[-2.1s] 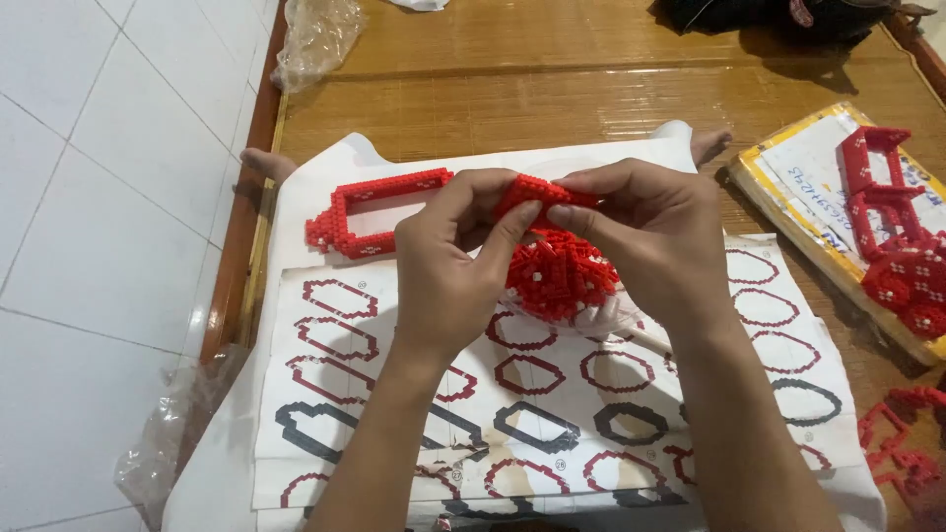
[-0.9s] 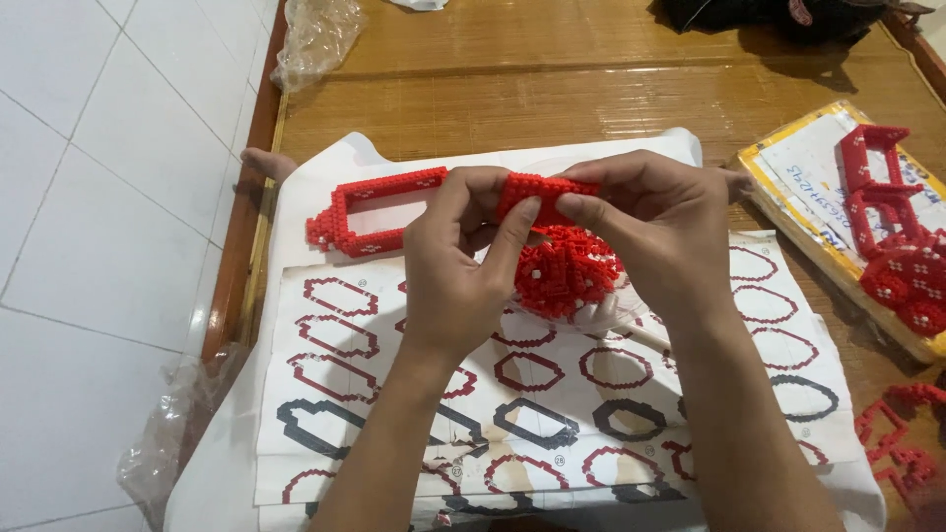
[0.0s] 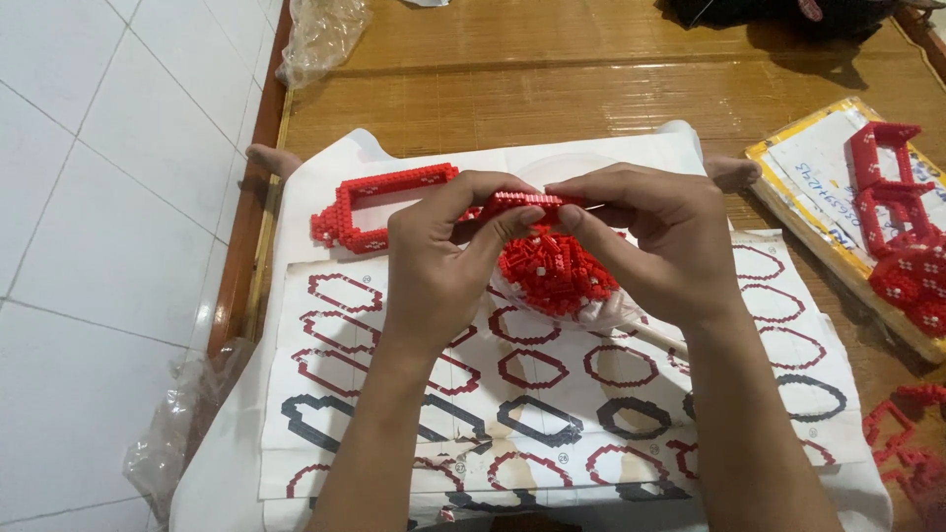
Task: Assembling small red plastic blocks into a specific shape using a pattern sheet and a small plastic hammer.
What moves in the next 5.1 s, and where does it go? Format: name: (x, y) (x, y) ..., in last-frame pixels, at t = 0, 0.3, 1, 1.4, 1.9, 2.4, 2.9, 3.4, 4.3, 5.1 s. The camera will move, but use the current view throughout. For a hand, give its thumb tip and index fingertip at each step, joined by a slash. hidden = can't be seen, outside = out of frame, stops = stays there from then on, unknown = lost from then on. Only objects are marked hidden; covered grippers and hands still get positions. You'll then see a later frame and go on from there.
red studded block plate: (525, 208) (526, 208) (523, 221) (515, 217) (519, 210) (524, 198) (532, 207) (531, 205) (548, 204) (465, 175)
left hand: (538, 218)/(533, 193) (540, 217)/(533, 194) (531, 216)/(529, 191) (535, 211)/(528, 202) (530, 194)/(525, 192) (510, 189)/(517, 137) (534, 209)/(533, 189) (530, 213)/(542, 173) (529, 216)/(544, 179) (452, 165)/(448, 116)
right hand: (561, 230)/(556, 196) (560, 223)/(552, 195) (554, 256)/(547, 216) (550, 234)/(551, 210) (554, 203)/(550, 185) (575, 197)/(559, 161) (548, 218)/(546, 197) (547, 227)/(553, 199) (553, 227)/(569, 203) (562, 253)/(551, 215)

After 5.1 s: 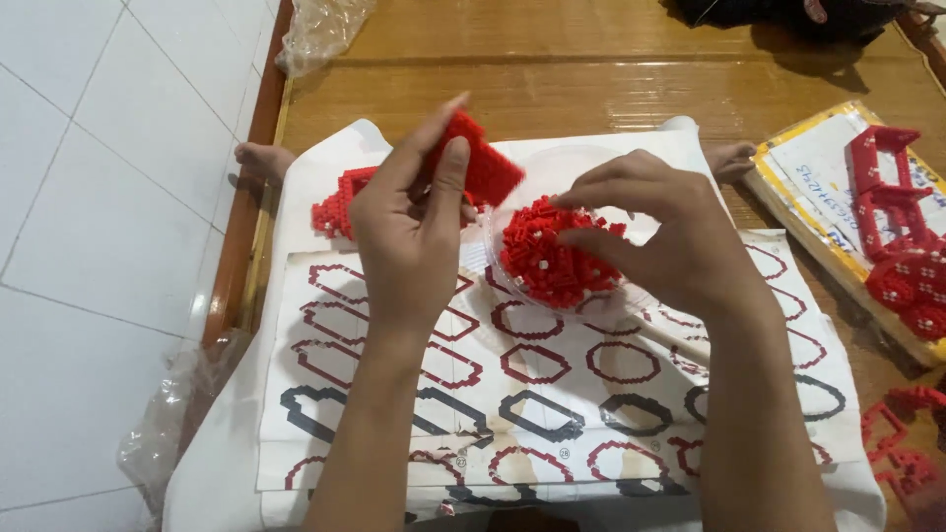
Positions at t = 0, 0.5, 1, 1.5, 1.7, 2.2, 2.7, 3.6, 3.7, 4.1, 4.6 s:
red studded block plate: (477, 161) (528, 197) (527, 191) (529, 195) (528, 195) (534, 199) (555, 208) (552, 188) (554, 188) (550, 184) (540, 205)
left hand: (464, 150)/(462, 101) (472, 156)/(539, 183) (543, 198)/(543, 202) (546, 210)/(544, 202) (546, 215)/(530, 177) (544, 215)/(538, 166) (553, 214)/(545, 172) (540, 189)/(535, 210) (542, 187)/(537, 206) (540, 186)/(536, 205) (503, 158)/(551, 168)
right hand: (569, 244)/(559, 205) (574, 218)/(574, 191) (571, 206)/(560, 195) (578, 210)/(568, 192) (567, 228)/(556, 206) (594, 206)/(578, 186) (577, 197)/(561, 173) (563, 196)/(558, 177) (564, 196)/(559, 176) (558, 192)/(555, 178) (570, 210)/(563, 174)

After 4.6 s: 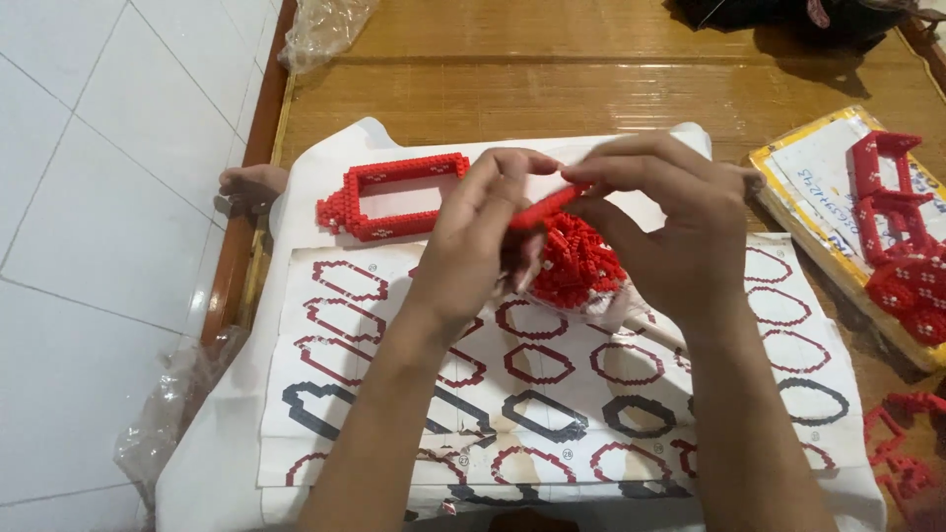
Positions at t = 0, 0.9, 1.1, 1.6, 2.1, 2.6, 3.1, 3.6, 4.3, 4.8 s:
red studded block plate: (547, 205) (546, 197) (543, 191) (554, 201) (549, 252) (546, 248) (533, 249) (531, 240) (516, 254) (520, 250)
left hand: (511, 157)/(558, 168) (558, 202)/(551, 195) (556, 199)/(548, 191) (557, 205)/(543, 225) (571, 237)/(573, 255) (580, 231)/(564, 252) (562, 232)/(557, 250) (523, 212)/(539, 251) (524, 230)/(533, 264) (538, 227)/(537, 259)
right hand: (576, 210)/(571, 174) (563, 232)/(571, 214) (560, 233)/(564, 211) (590, 190)/(580, 200) (599, 217)/(602, 307) (600, 217)/(593, 296) (590, 210)/(558, 284) (562, 210)/(554, 294) (546, 235)/(538, 298) (569, 212)/(545, 298)

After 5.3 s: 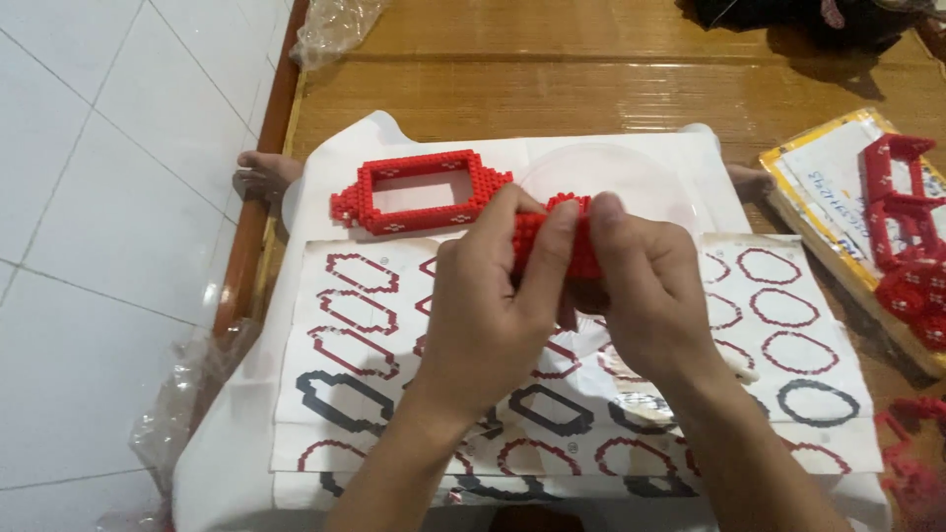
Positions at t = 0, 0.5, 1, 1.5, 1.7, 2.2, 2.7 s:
red studded block plate: (550, 244) (471, 227) (457, 259) (445, 284) (444, 298) (424, 318) (424, 318)
small red block slab: hidden (635, 143) (611, 170) (674, 203) (676, 194) (686, 195) (693, 199)
clear plastic bowl of blocks: (603, 213) (616, 227) (628, 217) (631, 213) stops
left hand: (575, 219)/(565, 248) (499, 205)/(492, 242) (509, 201)/(507, 234) (433, 262)/(439, 260) (429, 278)/(444, 268) (401, 309)/(403, 281) (401, 306)/(403, 287)
right hand: (610, 208)/(581, 292) (656, 89)/(657, 188) (629, 133)/(627, 220) (679, 194)/(682, 203) (686, 177)/(685, 186) (695, 181)/(694, 189) (705, 194)/(707, 198)

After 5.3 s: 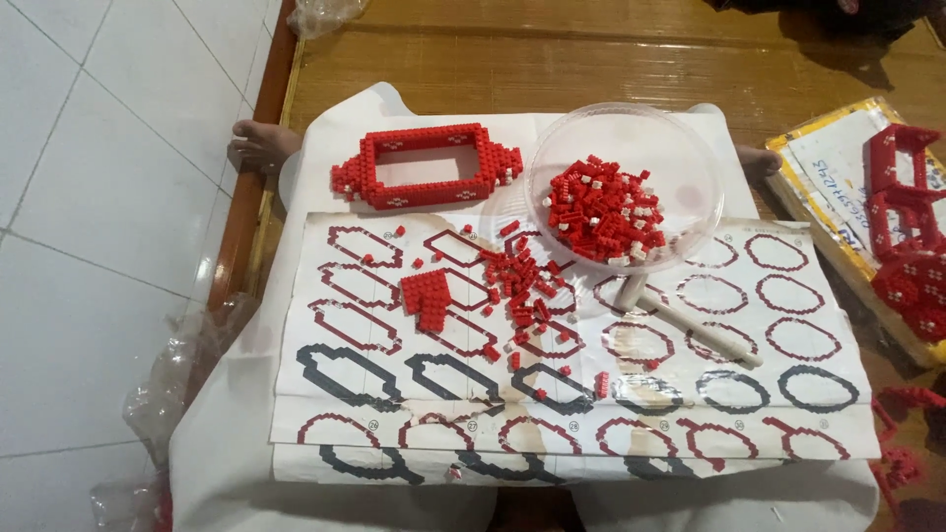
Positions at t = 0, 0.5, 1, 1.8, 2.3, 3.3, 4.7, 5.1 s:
handful of loose red blocks: (522, 287) (522, 287) (522, 287) (520, 285) (513, 292) hidden (573, 320) (573, 320)

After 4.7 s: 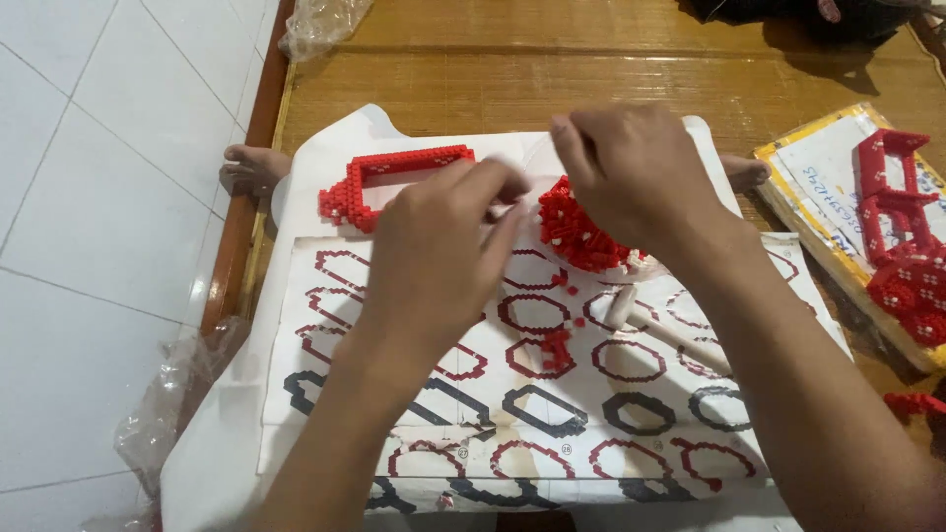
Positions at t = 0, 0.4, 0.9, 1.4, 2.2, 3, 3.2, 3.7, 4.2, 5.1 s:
red studded block plate: (412, 315) (412, 315) (412, 315) (412, 315) (412, 315) (412, 315) (412, 315) (412, 315) (412, 315) (435, 314)
left hand: (508, 212)/(512, 199) (510, 193)/(519, 178) (387, 266)/(386, 239) (531, 234)/(545, 215) (538, 259)/(545, 253) (484, 307)/(487, 294) (487, 339)/(497, 323) (536, 371)/(537, 360) (513, 356)/(518, 343) (435, 306)/(426, 286)
right hand: (562, 121)/(587, 174) (566, 123)/(584, 147) (578, 316)/(570, 306) (530, 364)/(531, 308) (532, 358)/(544, 328) (570, 367)/(557, 353) (596, 334)/(582, 317) (610, 359)/(591, 318) (579, 376)/(566, 363) (619, 230)/(602, 205)

